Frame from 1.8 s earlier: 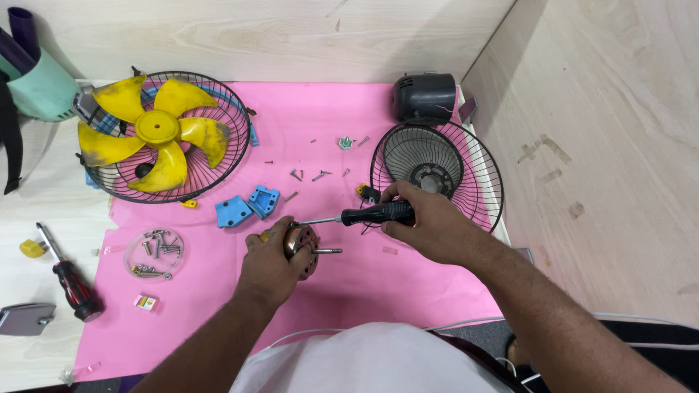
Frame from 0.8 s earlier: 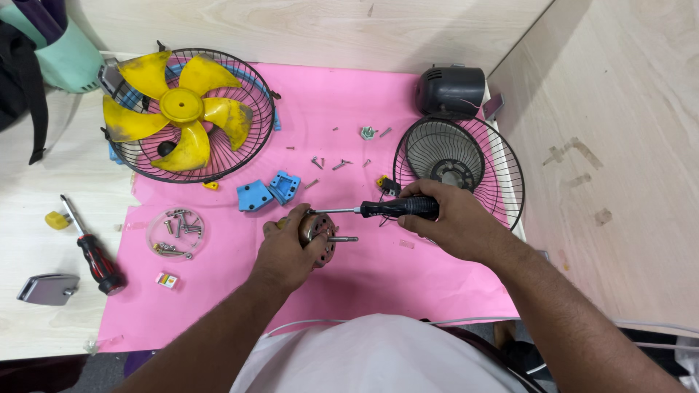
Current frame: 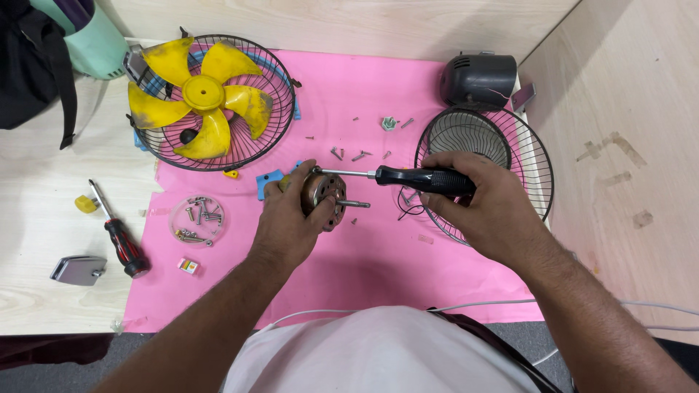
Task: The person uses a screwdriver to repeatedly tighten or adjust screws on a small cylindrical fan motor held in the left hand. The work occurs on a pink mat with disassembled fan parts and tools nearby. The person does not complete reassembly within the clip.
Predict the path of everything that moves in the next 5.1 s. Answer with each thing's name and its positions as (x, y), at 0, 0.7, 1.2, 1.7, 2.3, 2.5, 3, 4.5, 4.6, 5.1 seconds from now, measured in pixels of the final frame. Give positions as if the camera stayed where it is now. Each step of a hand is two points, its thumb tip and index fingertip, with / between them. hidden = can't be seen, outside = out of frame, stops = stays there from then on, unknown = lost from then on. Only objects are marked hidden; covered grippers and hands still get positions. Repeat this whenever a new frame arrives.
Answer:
small cylindrical fan motor: (324, 201) (328, 233) stops
black-handled screwdriver: (404, 178) (401, 210) (400, 211) (402, 212) (401, 210) (401, 210) (400, 206) stops
left hand: (331, 206)/(308, 161) (336, 236)/(321, 202) stops
right hand: (424, 200)/(428, 166) (411, 225)/(418, 203) (416, 228)/(427, 201) (416, 228)/(426, 209) (412, 222)/(421, 206) (415, 229)/(416, 203) (410, 207)/(416, 204) (412, 222)/(419, 196) stops

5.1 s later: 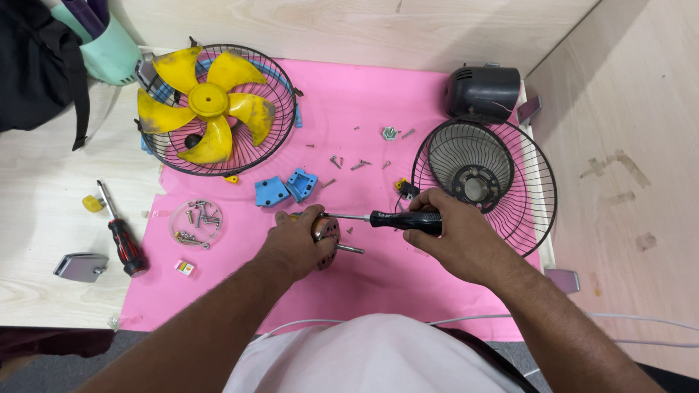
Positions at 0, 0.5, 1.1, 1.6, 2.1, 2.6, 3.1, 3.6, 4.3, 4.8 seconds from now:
small cylindrical fan motor: (324, 240) (324, 242) (324, 241) (322, 240) (312, 235) (311, 239) (308, 239) (311, 242) stops
black-handled screwdriver: (392, 219) (392, 220) (394, 221) (392, 219) (380, 221) (378, 218) (379, 207) (375, 204) (367, 200) (374, 205)
left hand: (331, 246)/(319, 210) (333, 248)/(319, 211) (333, 248)/(321, 209) (328, 248)/(318, 210) (322, 239)/(313, 207) (317, 242)/(310, 211) (314, 245)/(308, 207) (315, 247)/(308, 208) stops
right hand: (405, 236)/(416, 213) (407, 236)/(413, 210) (409, 238)/(412, 210) (408, 238)/(411, 213) (392, 240)/(399, 218) (395, 233)/(399, 211) (392, 204)/(403, 200) (394, 208)/(397, 189) (380, 208)/(381, 181) (382, 206)/(394, 195)

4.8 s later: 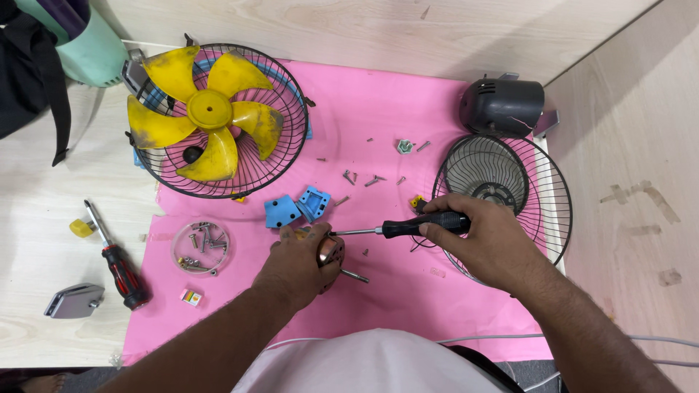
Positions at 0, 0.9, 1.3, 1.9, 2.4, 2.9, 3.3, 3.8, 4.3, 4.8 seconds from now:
small cylindrical fan motor: (329, 261) (329, 262) (330, 261) (328, 262) (329, 263) (327, 265) (327, 264) (324, 256) (333, 256) (347, 264)
black-handled screwdriver: (406, 227) (401, 244) (408, 238) (408, 236) (409, 239) (406, 240) (403, 249) (395, 239) (383, 224) (370, 228)
left hand: (337, 269)/(327, 231) (340, 264)/(324, 224) (340, 264)/(325, 224) (338, 266)/(323, 225) (337, 269)/(324, 226) (336, 269)/(324, 226) (337, 269)/(323, 227) (332, 257)/(319, 218) (335, 256)/(323, 218) (348, 260)/(339, 243)
right hand: (418, 231)/(425, 215) (420, 242)/(427, 243) (427, 246)/(435, 238) (428, 236)/(436, 235) (437, 251)/(442, 235) (430, 250)/(444, 232) (431, 244)/(436, 255) (414, 246)/(431, 244) (394, 235)/(420, 209) (374, 227)/(367, 214)

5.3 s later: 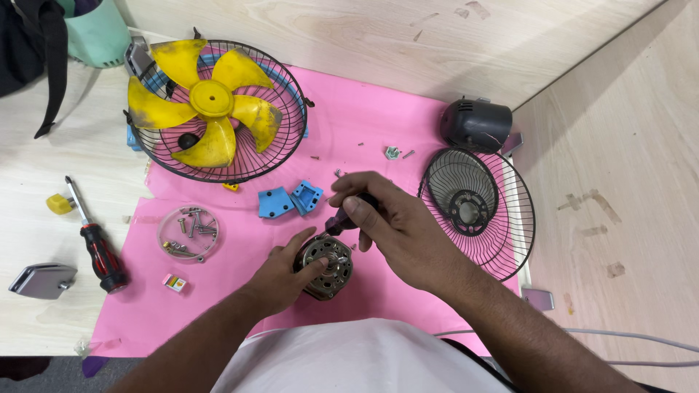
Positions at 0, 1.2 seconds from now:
black-handled screwdriver: (344, 218) (328, 231)
right hand: (347, 201)/(334, 199) (348, 226)/(319, 213)

